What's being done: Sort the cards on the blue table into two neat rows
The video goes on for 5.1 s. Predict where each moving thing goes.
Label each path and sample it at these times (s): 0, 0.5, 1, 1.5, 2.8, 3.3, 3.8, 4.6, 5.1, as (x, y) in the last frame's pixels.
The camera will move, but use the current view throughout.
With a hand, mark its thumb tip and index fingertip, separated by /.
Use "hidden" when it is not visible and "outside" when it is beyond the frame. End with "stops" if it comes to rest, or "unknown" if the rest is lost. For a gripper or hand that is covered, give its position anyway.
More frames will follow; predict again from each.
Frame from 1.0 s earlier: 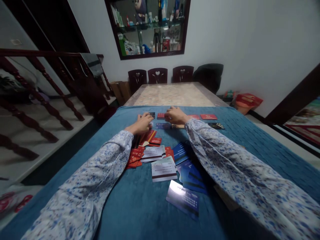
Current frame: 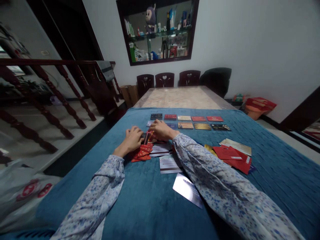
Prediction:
left hand: (142, 138)/(144, 137) (144, 140)/(143, 142) (150, 143)/(145, 142) (150, 143)/(146, 145) (140, 138)/(143, 138) (138, 138)/(143, 131) (138, 138)/(142, 131) (140, 139)/(143, 129) (142, 139)/(145, 132)
right hand: (153, 135)/(149, 133) (151, 142)/(145, 136) (153, 141)/(148, 138) (153, 141)/(147, 139) (151, 132)/(148, 134) (153, 134)/(148, 130) (152, 137)/(147, 129) (151, 138)/(148, 127) (153, 138)/(152, 129)

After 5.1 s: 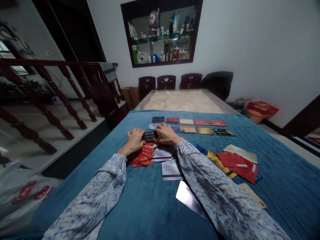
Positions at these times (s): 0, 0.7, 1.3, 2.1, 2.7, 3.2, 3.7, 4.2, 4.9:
black card: (150, 136) (154, 127) (157, 117) (158, 116) (158, 117) stops
left hand: (143, 142)/(146, 135) (147, 133)/(150, 128) (152, 122)/(154, 119) (153, 121)/(155, 120) (152, 122)/(155, 120) (152, 122)/(155, 121) (151, 122)/(155, 118) (147, 121)/(150, 119) (141, 133)/(145, 130)
right hand: (155, 141)/(154, 133) (159, 132)/(159, 128) (162, 122)/(163, 118) (162, 120)/(162, 117) unknown

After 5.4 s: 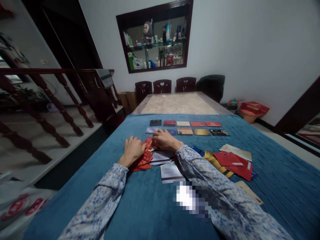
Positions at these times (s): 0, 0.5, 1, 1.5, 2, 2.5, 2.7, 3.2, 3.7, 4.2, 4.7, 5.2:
red card with gold print: (146, 147) (149, 145) (151, 143) (150, 143) (151, 142) (152, 140) (152, 139) (152, 142) stops
left hand: (145, 143)/(140, 146) (151, 145)/(147, 149) (149, 146)/(151, 146) (146, 146)/(146, 149) (146, 146)/(147, 147) (147, 145)/(147, 145) (147, 145)/(147, 146) (148, 145)/(149, 148) (146, 146)/(148, 149) (145, 147)/(149, 147) stops
right hand: (154, 144)/(153, 143) (156, 146)/(154, 146) (157, 146)/(152, 144) (151, 150)/(154, 143) (153, 150)/(156, 143) (153, 144)/(159, 139) (153, 144)/(159, 139) (158, 142)/(155, 141) (157, 145)/(151, 144) (159, 144)/(151, 142) (154, 145)/(153, 142) (158, 146)/(152, 141)

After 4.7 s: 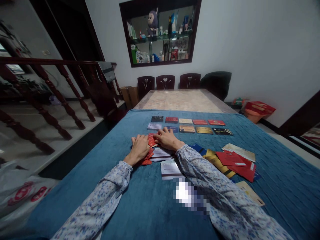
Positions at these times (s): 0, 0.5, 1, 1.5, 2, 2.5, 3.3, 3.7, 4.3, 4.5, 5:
red card with gold print: (152, 139) (152, 139) (152, 139) (152, 138) (152, 139) (154, 139) (163, 137) (177, 133) (196, 126) (200, 122) (201, 119)
left hand: (146, 142)/(149, 142) (150, 143)/(149, 142) (151, 143)/(149, 144) (152, 142)/(150, 141) (151, 144)/(149, 140) (150, 144)/(151, 138) (157, 143)/(157, 139) (169, 139)/(169, 135) (188, 130)/(186, 128) (194, 128)/(191, 125) (195, 123)/(194, 121)
right hand: (155, 141)/(154, 138) (159, 142)/(153, 137) (158, 142)/(155, 139) (161, 142)/(153, 136) (160, 142)/(154, 137) (162, 143)/(159, 138) (170, 144)/(169, 137) (183, 140)/(183, 135) (202, 131)/(200, 128) (205, 128)/(204, 125) (205, 124)/(205, 121)

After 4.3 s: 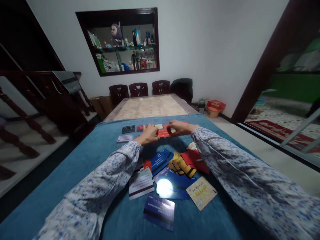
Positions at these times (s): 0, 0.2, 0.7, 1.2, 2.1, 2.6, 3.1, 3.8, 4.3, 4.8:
red card with gold print: (164, 133) (167, 128) (170, 123) (171, 124) stops
left hand: (159, 138)/(157, 136) (164, 135)/(161, 132) (165, 129)/(165, 128) (164, 129)/(165, 129) (165, 130)/(166, 129) (165, 130)/(167, 129) (165, 129)/(167, 127) (166, 128)/(168, 127) (170, 135)/(173, 134) (178, 146)/(181, 145)
right hand: (171, 137)/(169, 134) (173, 133)/(172, 130) (175, 129)/(174, 126) (175, 128)/(174, 125) (175, 127)/(172, 126) (175, 127)/(171, 126) (176, 127)/(172, 126) (178, 123)/(177, 124) (183, 129)/(182, 131) (193, 140)/(190, 141)

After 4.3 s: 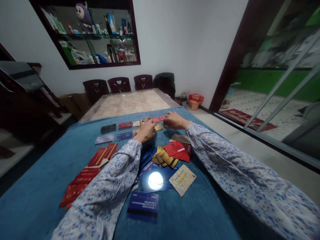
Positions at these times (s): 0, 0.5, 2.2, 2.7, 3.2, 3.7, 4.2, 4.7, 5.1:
red card with white strip: (174, 149) (174, 149) (169, 143) (164, 138) (161, 138) (160, 137) (160, 136) stops
left hand: (153, 130)/(156, 129) (161, 141)/(164, 139) (165, 147)/(164, 146) (157, 139)/(156, 146) (153, 139)/(157, 138) (152, 140)/(157, 134) (152, 142)/(156, 135) (153, 141)/(156, 133) (153, 142)/(155, 131)
right hand: (166, 124)/(165, 125) (174, 134)/(172, 135) (175, 144)/(171, 141) (168, 135)/(167, 137) (169, 135)/(164, 131) (169, 135)/(166, 131) (170, 136)/(165, 131) (169, 136)/(164, 129) (168, 137)/(164, 128)

